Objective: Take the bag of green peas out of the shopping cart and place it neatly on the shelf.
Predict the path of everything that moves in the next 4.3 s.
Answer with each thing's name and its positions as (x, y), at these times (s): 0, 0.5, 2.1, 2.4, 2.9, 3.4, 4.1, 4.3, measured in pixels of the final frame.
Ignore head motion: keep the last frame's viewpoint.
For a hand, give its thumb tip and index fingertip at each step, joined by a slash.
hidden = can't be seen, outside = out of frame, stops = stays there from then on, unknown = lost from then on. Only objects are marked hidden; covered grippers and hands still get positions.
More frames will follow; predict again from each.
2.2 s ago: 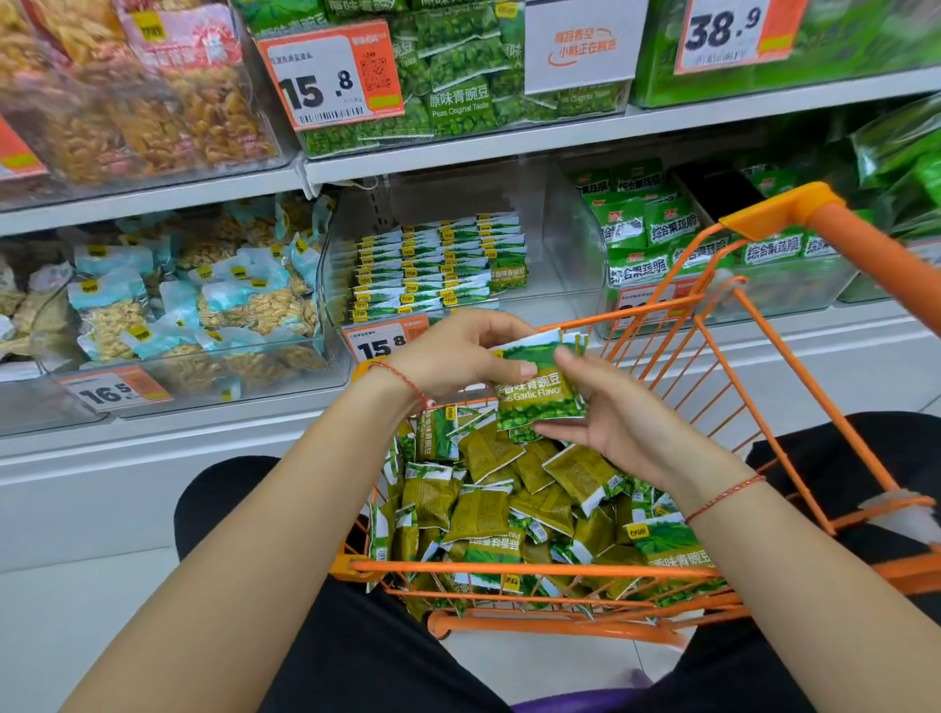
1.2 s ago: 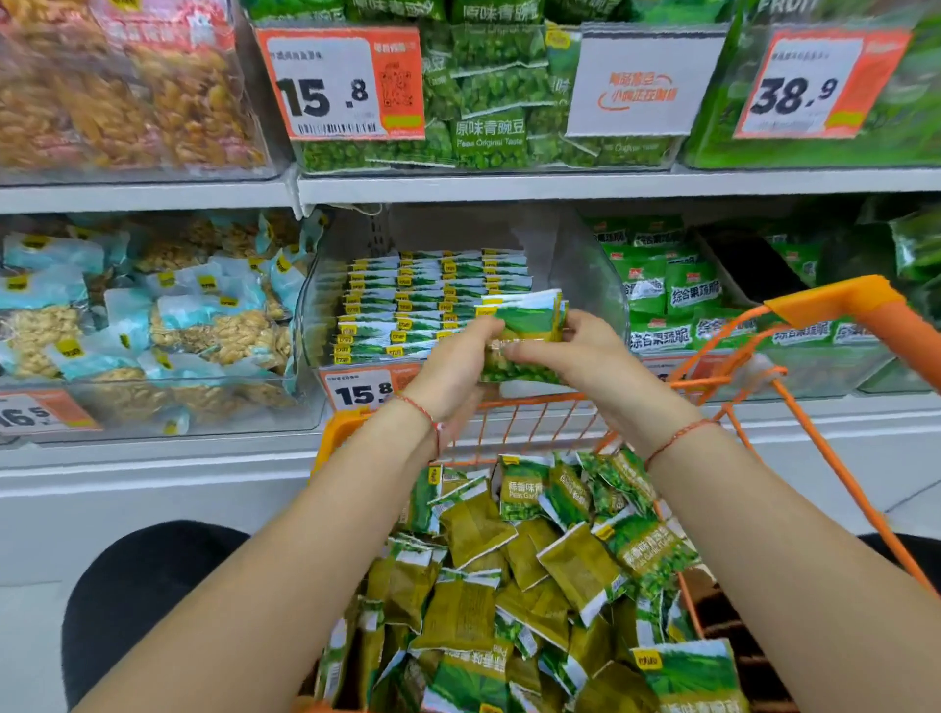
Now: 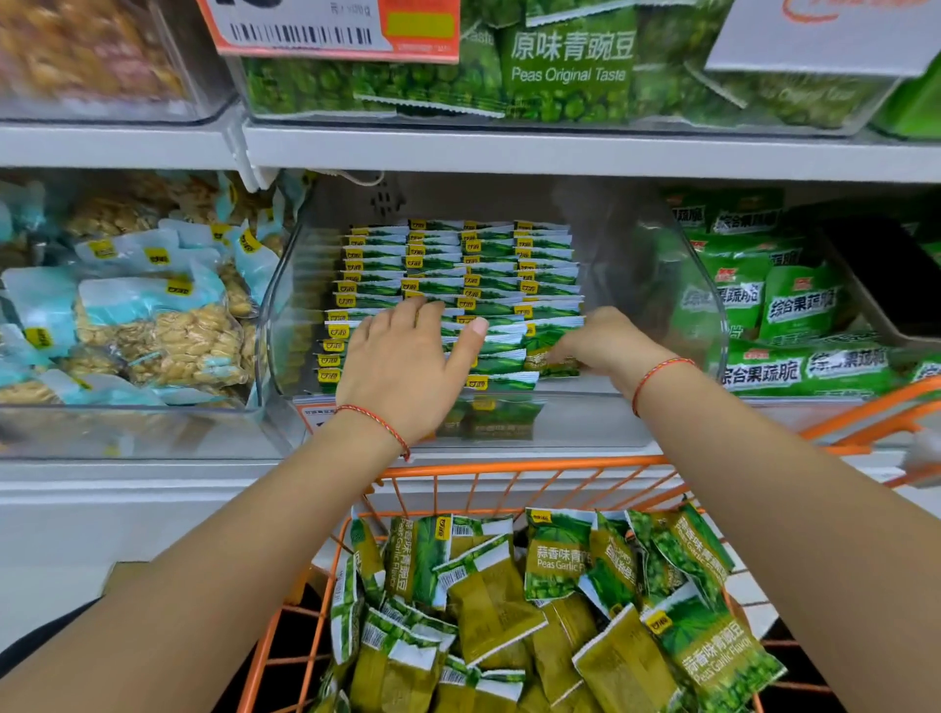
stack of green pea packets: (553, 345) (552, 348) (588, 405) stops
stack of green pea packets: hidden hidden (383, 691) (435, 634) (510, 498) (561, 543) (580, 569) (558, 519)
left hand: (481, 321)/(442, 302) (481, 325)/(446, 311) (308, 664)/(263, 631) (465, 675)/(399, 560) (430, 484)/(461, 508) (523, 559)/(538, 513) (539, 585)/(556, 574) (471, 538)/(473, 524)
right hand: (544, 353)/(578, 332) (521, 351)/(565, 339) outside/(438, 697) (513, 587)/(549, 642) (586, 510)/(580, 487) (605, 510)/(591, 512) (585, 520)/(581, 489) (599, 517)/(629, 502)

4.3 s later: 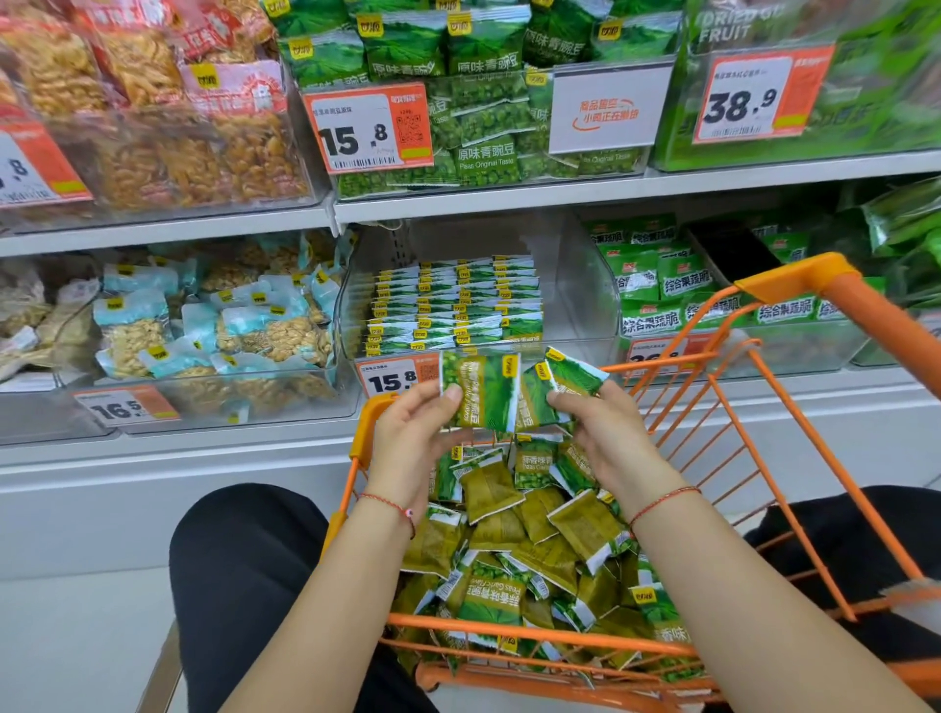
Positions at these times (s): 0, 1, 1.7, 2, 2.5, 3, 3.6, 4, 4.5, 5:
stack of green pea packets: (512, 391) (499, 391) (507, 413) (509, 409) (559, 305) (531, 324) (533, 348) (529, 350) (525, 351) (522, 346)
left hand: (460, 393)/(461, 389) (482, 407)/(476, 385) (482, 400)/(483, 381) (481, 401)/(488, 399) (470, 334)/(467, 325) (463, 330)/(448, 327) (462, 332)/(449, 333) (461, 332)/(450, 336) (460, 332)/(450, 339) (459, 329)/(449, 330)
right hand: (541, 399)/(558, 387) (485, 408)/(499, 378) (484, 410)/(506, 389) (492, 412)/(511, 389) (544, 304)/(566, 286) (523, 335)/(539, 303) (533, 348)/(557, 332) (521, 358)/(549, 348) (532, 355)/(550, 351) (525, 326)/(564, 342)

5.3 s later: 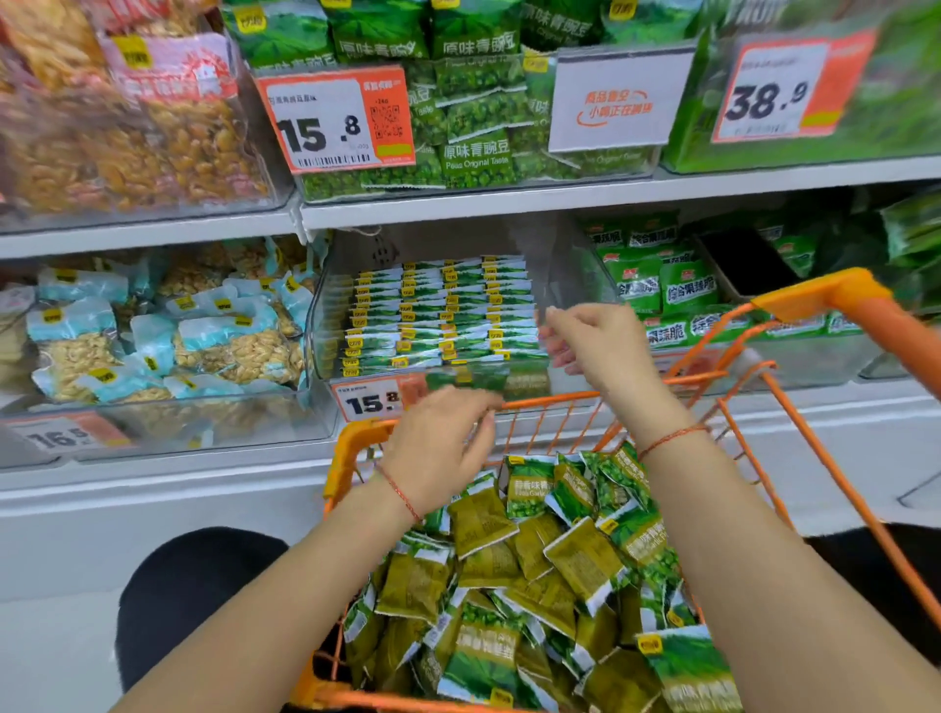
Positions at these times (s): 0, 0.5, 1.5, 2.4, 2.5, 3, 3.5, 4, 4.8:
green pea packets: hidden hidden (491, 442) (489, 335) (484, 311) (524, 335) (491, 289) (473, 287) (479, 303)
left hand: (493, 411)/(499, 402) (488, 523)/(494, 464) (479, 434)/(491, 426) (496, 340)/(496, 328) (492, 308)/(487, 310) (532, 336)/(493, 346) (500, 277)/(450, 288) (475, 276)/(428, 297) (479, 307)/(480, 304)
right hand: (546, 308)/(537, 339) (585, 485)/(574, 462) (509, 429)/(509, 426) (540, 287)/(531, 297) (549, 259)/(552, 278) (565, 259)/(565, 305) (539, 278)/(544, 339) (538, 343)/(546, 358) (577, 252)/(555, 257)

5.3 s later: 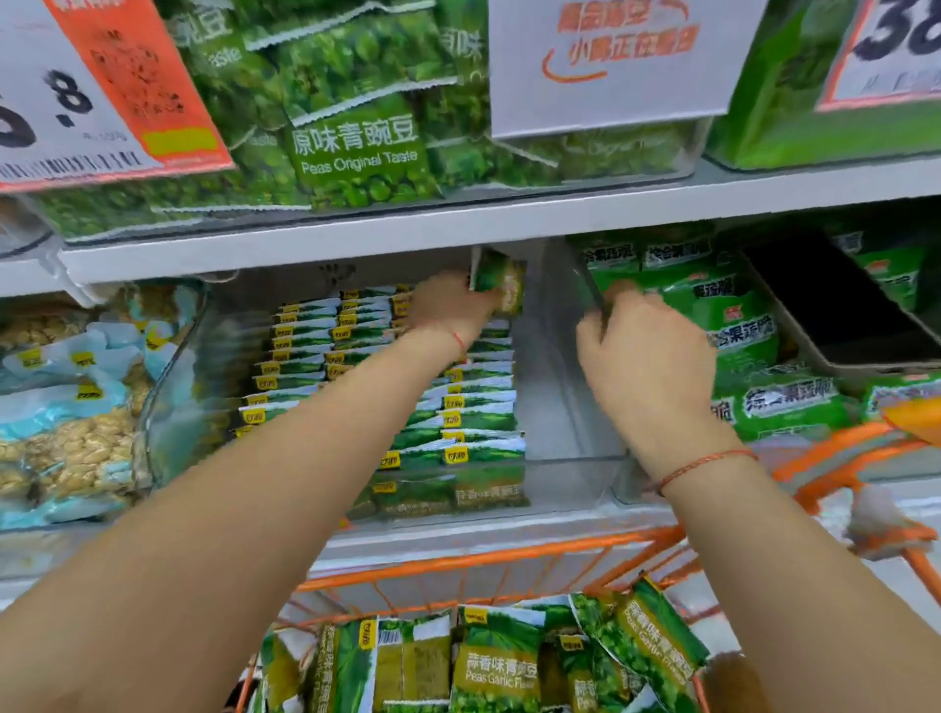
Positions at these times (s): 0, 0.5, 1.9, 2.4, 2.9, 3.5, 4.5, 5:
green pea packets: (497, 281) (515, 291) (520, 296) stops
stack of green pea packets: hidden hidden hidden hidden hidden hidden outside (362, 708)
left hand: (499, 280)/(481, 291) (503, 314)/(492, 285) (513, 267)/(502, 262) unknown
right hand: (605, 299)/(617, 293) (598, 300)/(603, 293) (595, 302)/(601, 295) (594, 301)/(604, 298) (596, 301)/(607, 298) (569, 367)/(553, 339) outside (568, 705)/outside

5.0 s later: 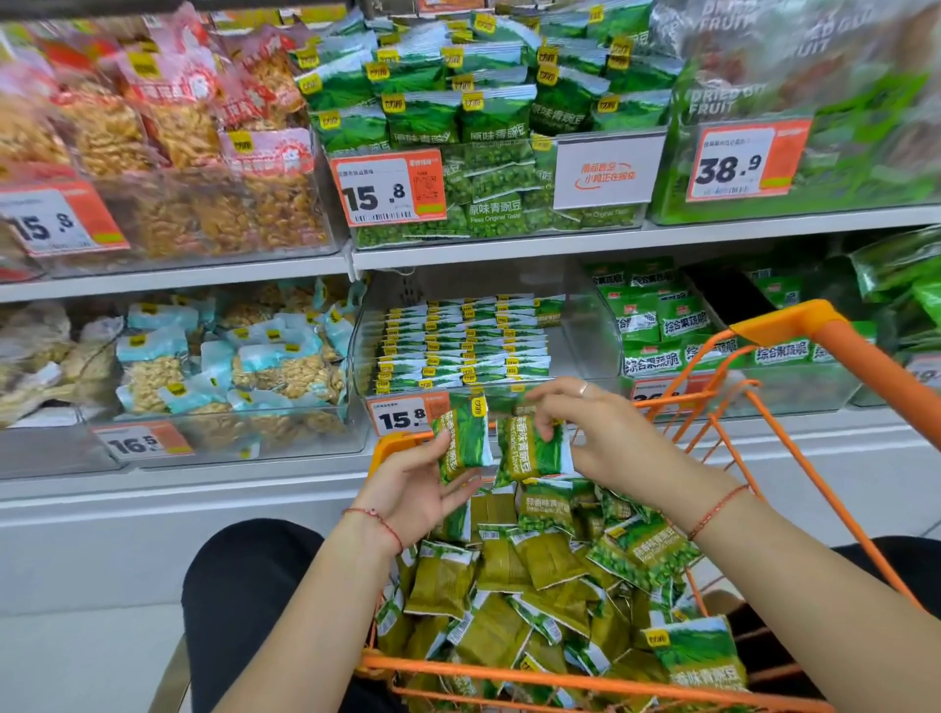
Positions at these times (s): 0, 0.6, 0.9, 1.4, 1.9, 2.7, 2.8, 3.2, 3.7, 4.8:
stack of green pea packets: (500, 438) (526, 432) (591, 427) (600, 470) (587, 452) (572, 448) (567, 446) (552, 436) (560, 429) (545, 284)
left hand: (465, 433)/(478, 429) (512, 430)/(494, 400) (552, 409)/(543, 398) (594, 456)/(573, 438) (542, 424)/(558, 440) (525, 452)/(505, 445) (538, 444)/(488, 436) (549, 420)/(496, 408) (549, 421)/(521, 377) (553, 306)/(544, 307)
right hand: (588, 438)/(548, 439) (559, 415)/(536, 433) (593, 424)/(592, 429) (585, 449)/(585, 453) (571, 441)/(573, 446) (601, 423)/(612, 431) (591, 429)/(608, 430) (566, 427)/(571, 426) (538, 449)/(551, 420) (597, 286)/(604, 281)

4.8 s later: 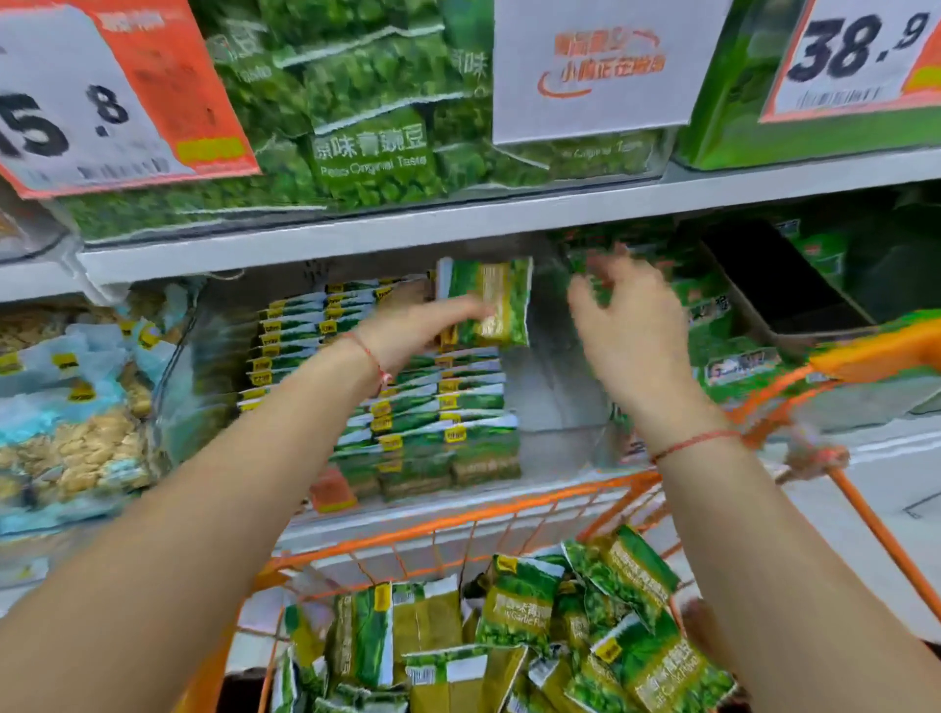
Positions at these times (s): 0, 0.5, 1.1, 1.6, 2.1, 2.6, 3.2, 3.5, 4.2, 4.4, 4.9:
stack of green pea packets: (485, 301) (517, 286) (524, 311) (521, 301) (520, 299) (519, 300) (512, 300) (512, 300) (513, 310) (516, 314) (513, 304)
left hand: (506, 308)/(492, 305) (510, 315)/(495, 275) (504, 325)/(511, 288) (491, 314)/(487, 277) (512, 312)/(480, 282) (516, 312)/(500, 277) (472, 251)/(461, 274) unknown
right hand: (576, 273)/(585, 260) (571, 296)/(584, 263) (563, 308)/(580, 281) (562, 310)/(580, 279) (564, 311)/(583, 273) (560, 312)/(580, 282) (565, 309)/(585, 276) (566, 308)/(586, 275) (568, 310)/(585, 282) (567, 312)/(583, 280) (569, 310)/(584, 273)

